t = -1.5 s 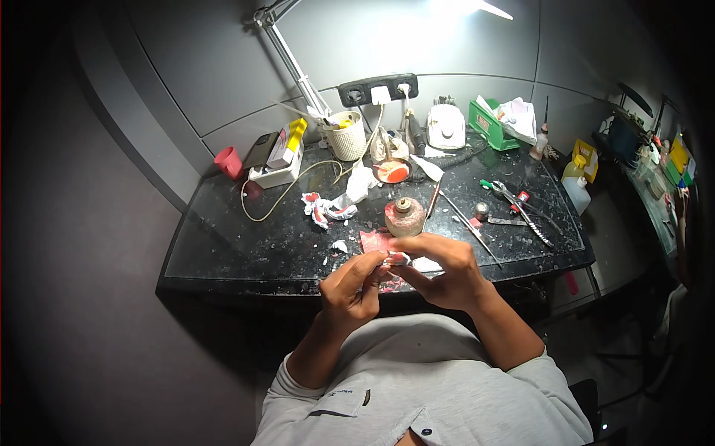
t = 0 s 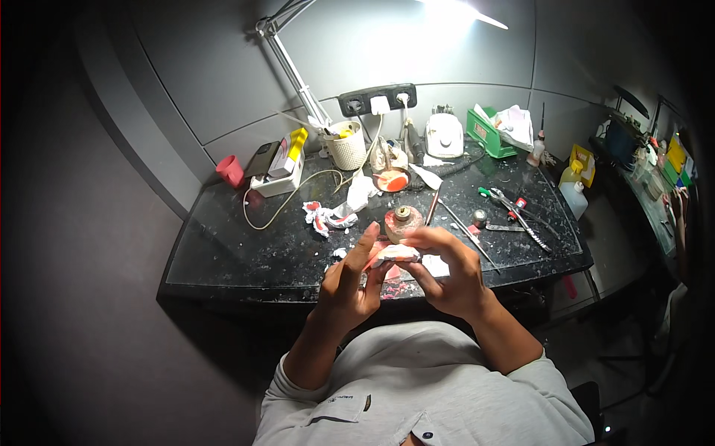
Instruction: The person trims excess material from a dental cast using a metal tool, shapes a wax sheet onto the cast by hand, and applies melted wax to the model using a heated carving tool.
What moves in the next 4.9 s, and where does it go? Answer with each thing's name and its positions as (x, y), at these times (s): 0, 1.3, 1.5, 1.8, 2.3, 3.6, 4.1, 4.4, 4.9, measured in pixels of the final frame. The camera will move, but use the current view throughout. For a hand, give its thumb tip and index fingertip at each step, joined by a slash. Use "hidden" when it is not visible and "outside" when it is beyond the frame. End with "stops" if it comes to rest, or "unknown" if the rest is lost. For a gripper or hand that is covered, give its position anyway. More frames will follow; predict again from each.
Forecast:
white dental cast with pink wax: (394, 255) (395, 254) (403, 253) (395, 256) (402, 276) (377, 296) (380, 291) (377, 288) (400, 284)
left hand: (384, 258)/(383, 243) (394, 262)/(391, 242) (389, 263)/(387, 242) (392, 266)/(370, 224) (402, 283)/(377, 244) (366, 284)/(372, 276) (365, 280)/(374, 273) (364, 275)/(374, 269) (383, 266)/(392, 262)
right hand: (409, 261)/(408, 242) (412, 259)/(410, 246) (413, 257)/(410, 243) (414, 260)/(409, 243) (417, 267)/(412, 261) (404, 304)/(396, 288) (411, 295)/(406, 279) (409, 288)/(406, 276) (427, 285)/(424, 268)

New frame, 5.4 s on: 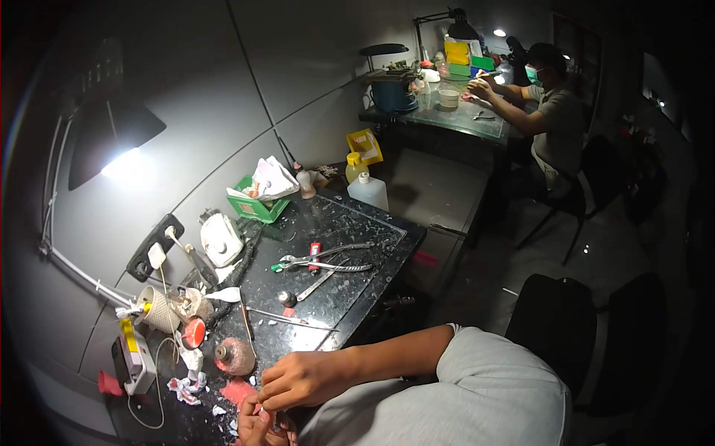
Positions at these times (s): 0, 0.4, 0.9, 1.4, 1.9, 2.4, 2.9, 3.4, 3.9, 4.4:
white dental cast with pink wax: (264, 414) (252, 416) (246, 415) (258, 418) (263, 422) (267, 415) (268, 420) (269, 421) (264, 418) (261, 411)
flat metal scalpel: (316, 283) (314, 284) (312, 285) (319, 266) (320, 273) (297, 383) (313, 408) (321, 411) (318, 411) (316, 408)
left hand: (256, 405)/(259, 387) (236, 414)/(239, 397) (228, 410)/(235, 390) (240, 411)/(250, 386) (253, 415)/(260, 392) (269, 416)/(264, 389) (273, 423)/(267, 394) (274, 422)/(263, 395) (264, 417)/(265, 393) (256, 413)/(261, 390)
right hand: (284, 401)/(275, 400) (284, 342)/(271, 326) (324, 274)/(317, 272) (306, 247)/(308, 247) (326, 226)/(296, 270) (284, 403)/(268, 394) (291, 426)/(276, 416) (296, 422)/(276, 418) (289, 420)/(271, 413) (286, 415)/(269, 407)

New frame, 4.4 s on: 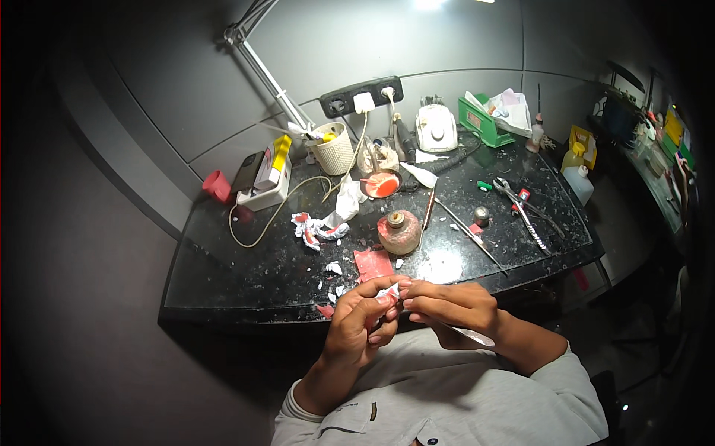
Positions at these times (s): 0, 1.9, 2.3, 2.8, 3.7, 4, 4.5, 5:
white dental cast with pink wax: (387, 297) (384, 295) (386, 293) (385, 293) (397, 318) (408, 299) (396, 288) (390, 295)
flat metal scalpel: (456, 328) (450, 310) (456, 311) (470, 294) (444, 310) (447, 303) (435, 300) (431, 305)
left hand: (382, 296)/(402, 279) (391, 291)/(400, 269) (386, 292)/(398, 270) (380, 284)/(397, 265) (401, 300)/(426, 286) (398, 292)/(408, 276) (400, 293)/(396, 276) (393, 294)/(386, 282)
right hand: (416, 316)/(413, 299) (417, 305)/(410, 292) (416, 303)/(410, 292) (435, 277)/(430, 269) (425, 315)/(414, 298) (427, 297)/(419, 287) (417, 293)/(415, 278) (412, 296)/(408, 282)

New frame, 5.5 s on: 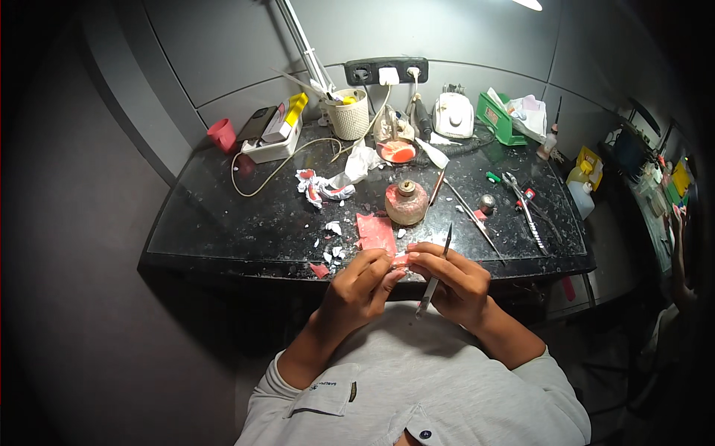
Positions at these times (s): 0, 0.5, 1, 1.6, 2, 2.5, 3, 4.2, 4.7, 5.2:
white dental cast with pink wax: (399, 261) (401, 264) (396, 268) (400, 276) (398, 260) (398, 262) (398, 284) (399, 267) (392, 248) (386, 246)
flat metal scalpel: (433, 279) (430, 279) (432, 277) (436, 273) (472, 285) (443, 294) (447, 293) (453, 285) (433, 295) (422, 295)
left hand: (397, 268)/(392, 256) (391, 272)/(391, 258) (392, 272)/(392, 255) (386, 267)/(410, 261) (395, 269)/(397, 244) (388, 268)/(392, 245) (395, 269)/(412, 264) (405, 276)/(400, 254) (390, 261)/(390, 240) (386, 254)/(386, 239)
right hand: (414, 267)/(414, 250) (414, 267)/(411, 250) (421, 268)/(411, 252) (428, 266)/(410, 253) (437, 266)/(425, 236) (420, 287)/(410, 256) (418, 280)/(412, 261) (423, 269)/(419, 254) (410, 273)/(414, 250) (403, 278)/(404, 253)

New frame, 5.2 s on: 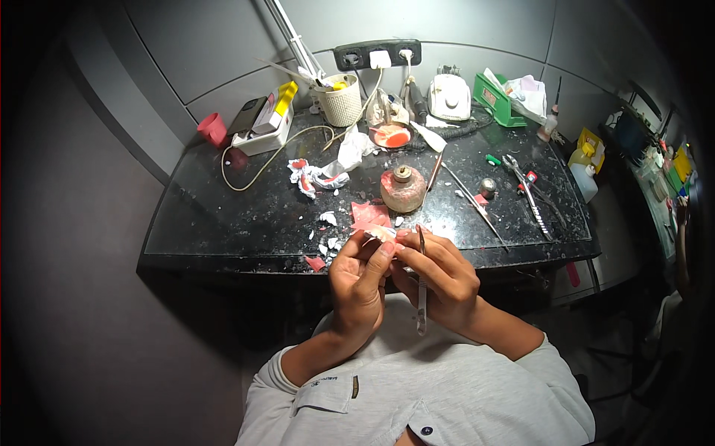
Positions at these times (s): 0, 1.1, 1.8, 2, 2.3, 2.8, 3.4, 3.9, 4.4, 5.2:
white dental cast with pink wax: (382, 236) (385, 235) (383, 240) (383, 240) (383, 239) (381, 236) (383, 236) (388, 240) (405, 259) (387, 255)
flat metal scalpel: (422, 287) (446, 294) (439, 298) (439, 299) (439, 301) (439, 306) (439, 300) (467, 260) (471, 264) (513, 210)
small pink wax strip: hidden hidden hidden hidden hidden hidden hidden hidden (414, 252) (448, 223)
left hand: (383, 245)/(383, 228) (378, 251)/(377, 221) (378, 252)/(377, 222) (378, 252)/(376, 222) (379, 254)/(377, 222) (377, 251)/(377, 225) (380, 245)/(383, 223) (383, 251)/(388, 226) (394, 257)/(408, 242) (379, 255)/(396, 235)
right hand: (402, 269)/(401, 243) (407, 273)/(399, 243) (401, 270)/(397, 255) (402, 270)/(397, 255) (403, 275)/(398, 252) (401, 271)/(398, 252) (404, 270)/(401, 248) (430, 227)/(427, 211) (424, 249)/(428, 241) (497, 196)/(502, 183)

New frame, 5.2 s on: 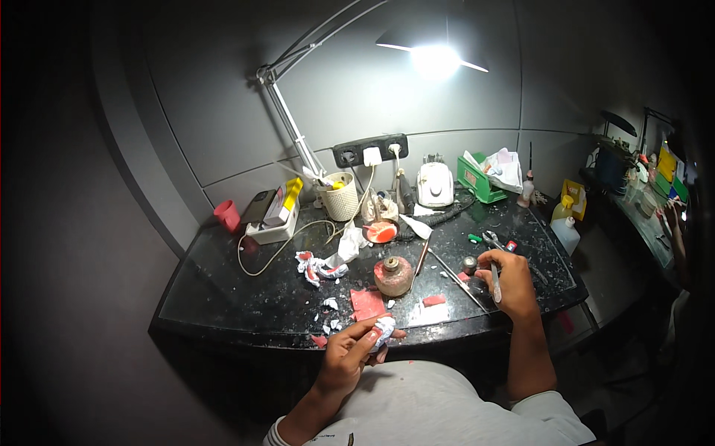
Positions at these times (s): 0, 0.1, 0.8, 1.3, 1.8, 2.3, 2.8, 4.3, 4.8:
white dental cast with pink wax: (381, 331) (378, 329) (360, 325) (335, 302) (324, 234) (329, 245) (333, 245) (324, 239) (324, 235)
flat metal scalpel: (495, 279) (502, 278) (523, 269) hidden hidden hidden hidden hidden hidden
wooden-handled wax carving tool: (421, 260) (421, 260) (421, 260) (421, 260) (423, 258) (435, 212) (435, 213) (428, 218) (427, 218)
left hand: (374, 331)/(389, 314) (373, 330)/(382, 305) (359, 327)/(357, 300) (337, 302)/(323, 284) (326, 232)/(310, 219) (330, 240)/(323, 225) (335, 241)/(323, 231) (307, 231)/(320, 224) (315, 236)/(327, 221)
right hand: (479, 269)/(482, 257) (486, 263)/(487, 253) (525, 251)/(523, 240) (470, 244)/(459, 231) (435, 253)/(427, 256) (438, 211)/(435, 202) (435, 206)/(425, 198) (425, 218)/(418, 217) (434, 212)/(427, 208)

